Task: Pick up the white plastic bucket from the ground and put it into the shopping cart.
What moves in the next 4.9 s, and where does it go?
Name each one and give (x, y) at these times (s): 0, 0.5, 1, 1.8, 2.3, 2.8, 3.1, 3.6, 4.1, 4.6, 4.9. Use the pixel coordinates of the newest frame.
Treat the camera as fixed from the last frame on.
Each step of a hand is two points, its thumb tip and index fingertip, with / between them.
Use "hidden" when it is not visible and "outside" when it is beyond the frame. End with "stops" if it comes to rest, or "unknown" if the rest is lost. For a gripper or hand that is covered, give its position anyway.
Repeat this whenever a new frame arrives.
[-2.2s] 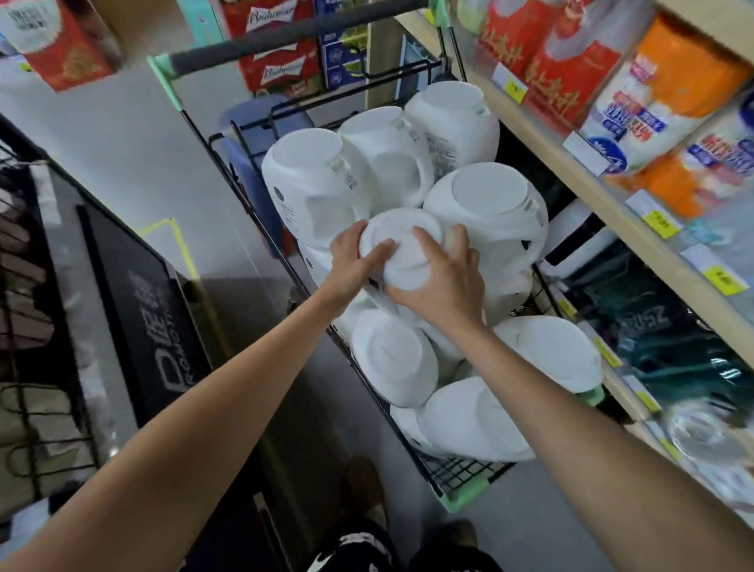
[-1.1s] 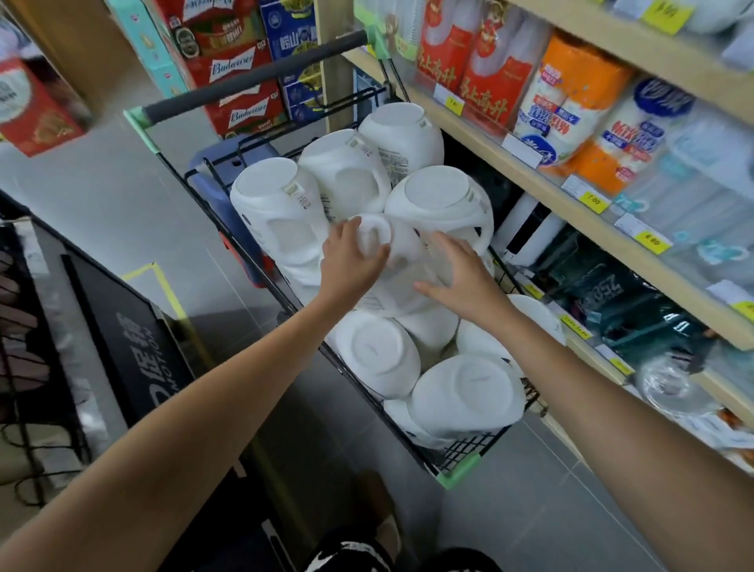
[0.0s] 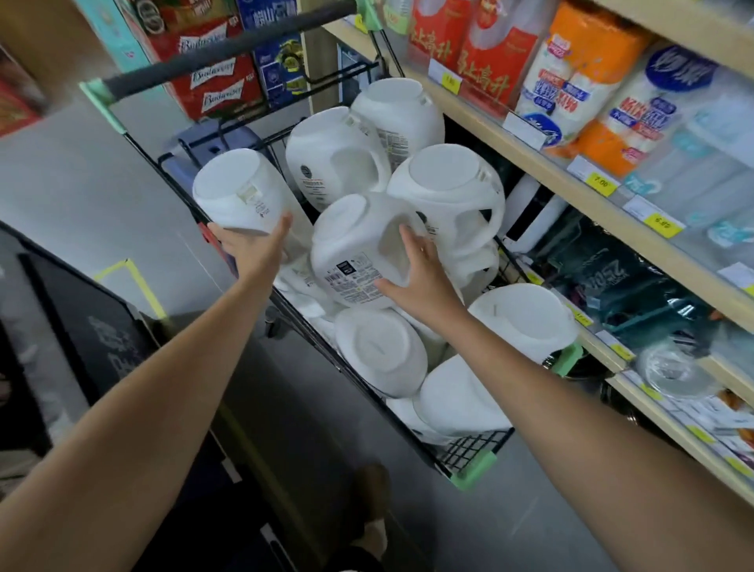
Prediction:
left hand: (292, 209)/(216, 223) (284, 209)/(215, 219) (420, 247)/(384, 208) outside outside unknown
right hand: (374, 279)/(404, 223) (354, 278)/(383, 229) (438, 270)/(452, 236) outside outside unknown

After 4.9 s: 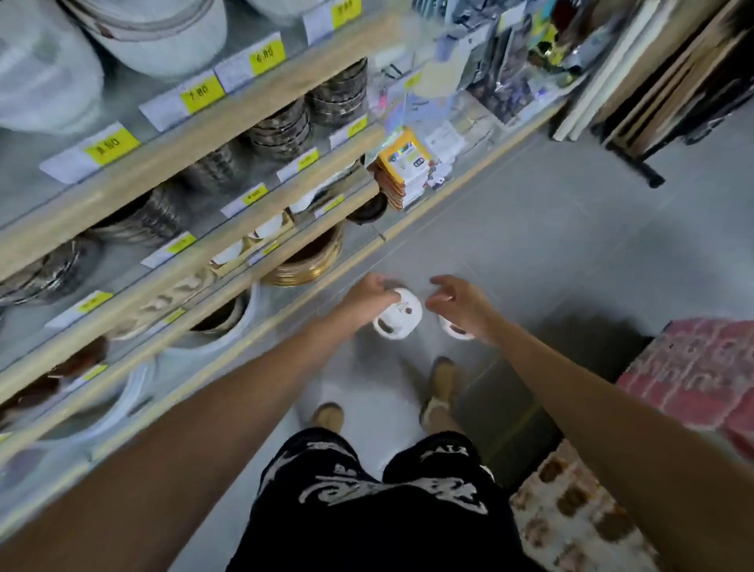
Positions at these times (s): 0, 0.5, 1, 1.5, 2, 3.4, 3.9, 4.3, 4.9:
white plastic detergent jug: (398, 314) (398, 314) (398, 314) (397, 311) (400, 316) outside outside outside hidden
left hand: (399, 298)/(393, 288) (423, 288)/(399, 282) (403, 312)/(383, 312) (394, 312)/(369, 317) (394, 310)/(368, 318) outside outside outside unknown
right hand: (428, 304)/(429, 283) (446, 281)/(443, 269) (411, 306)/(416, 301) (400, 308)/(408, 289) (402, 309)/(407, 298) outside outside outside unknown

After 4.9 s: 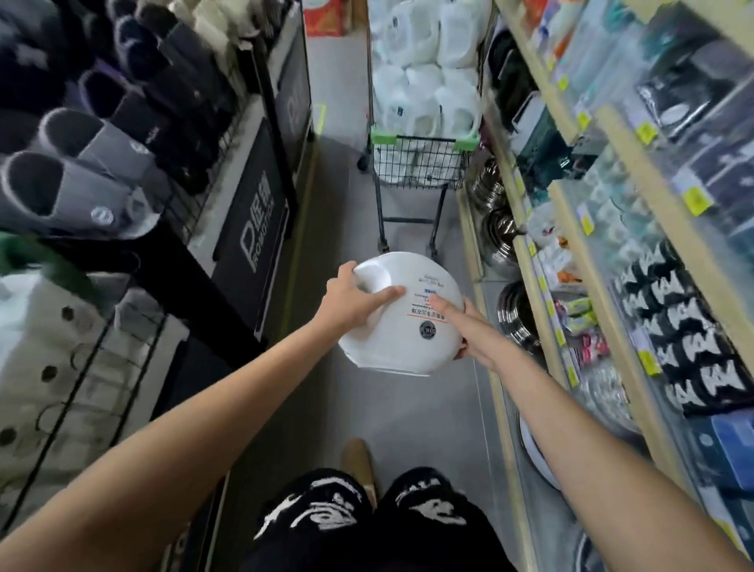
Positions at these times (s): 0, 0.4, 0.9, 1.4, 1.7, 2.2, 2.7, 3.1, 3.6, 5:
white plastic detergent jug: (403, 313) (394, 185) (403, 83) (423, 30) (433, 24) (436, 24) (433, 28) (431, 24) (432, 20) hidden
left hand: (404, 285)/(358, 261) (395, 161)/(362, 154) (400, 68)/(376, 65) (419, 34)/(404, 21) (424, 42)/(417, 25) (433, 44)/(424, 30) (431, 43)/(424, 37) (428, 41)/(422, 32) (475, 42)/(486, 25) outside
right hand: (424, 293)/(436, 296) (411, 175)/(424, 186) (416, 82)/(427, 85) (429, 38)/(454, 36) (438, 44)/(466, 28) (449, 36)/(468, 38) (444, 44)/(464, 49) (443, 45)/(461, 51) (487, 54)/(508, 62) outside

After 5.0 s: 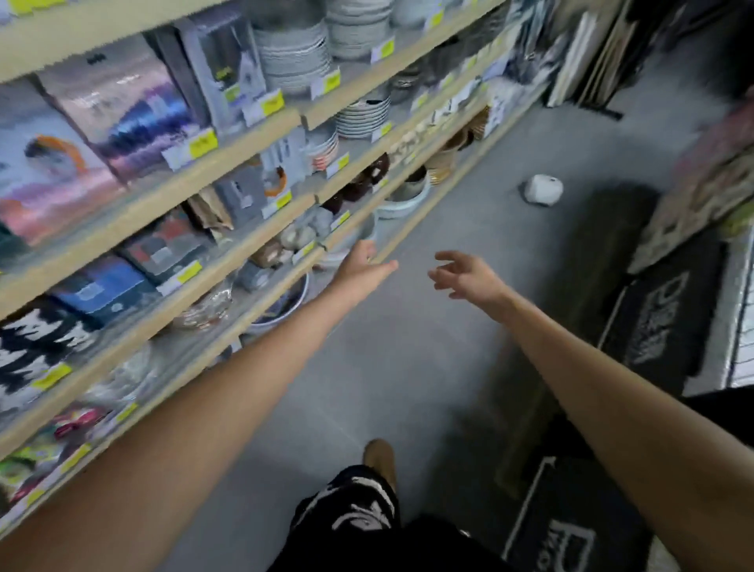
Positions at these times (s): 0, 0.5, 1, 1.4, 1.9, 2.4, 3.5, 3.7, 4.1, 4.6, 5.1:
white plastic detergent jug: (543, 190) (543, 190) (543, 190) (543, 190) (543, 190) (543, 190) (545, 191) (546, 193) (547, 195) (569, 150) (603, 63)
left hand: (396, 258)/(377, 242) (554, 168)/(539, 158) (638, 94)/(621, 93) (636, 70)/(624, 70) (646, 55)/(631, 57) (627, 94)/(610, 102) (550, 183)/(533, 183) (550, 185)/(535, 186) (551, 184)/(536, 187) (567, 141)/(555, 142) (606, 48)/(580, 51)
right hand: (429, 270)/(432, 257) (571, 182)/(572, 181) (645, 106)/(642, 111) (649, 81)/(647, 87) (656, 65)/(653, 73) (630, 101)/(627, 108) (551, 184)/(560, 193) (552, 183)/(558, 192) (553, 189)/(557, 194) (574, 140)/(576, 146) (610, 51)/(605, 53)

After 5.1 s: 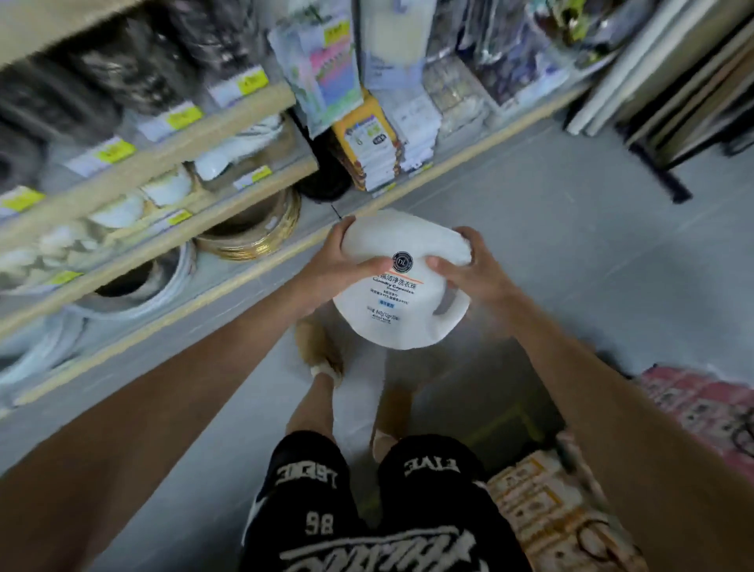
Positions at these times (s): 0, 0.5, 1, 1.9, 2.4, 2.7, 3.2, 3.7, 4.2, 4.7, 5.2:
white plastic detergent jug: (401, 280) outside outside outside outside hidden hidden hidden hidden hidden hidden
left hand: (392, 263)/(361, 221) outside outside unknown
right hand: (421, 261)/(446, 238) outside outside outside unknown

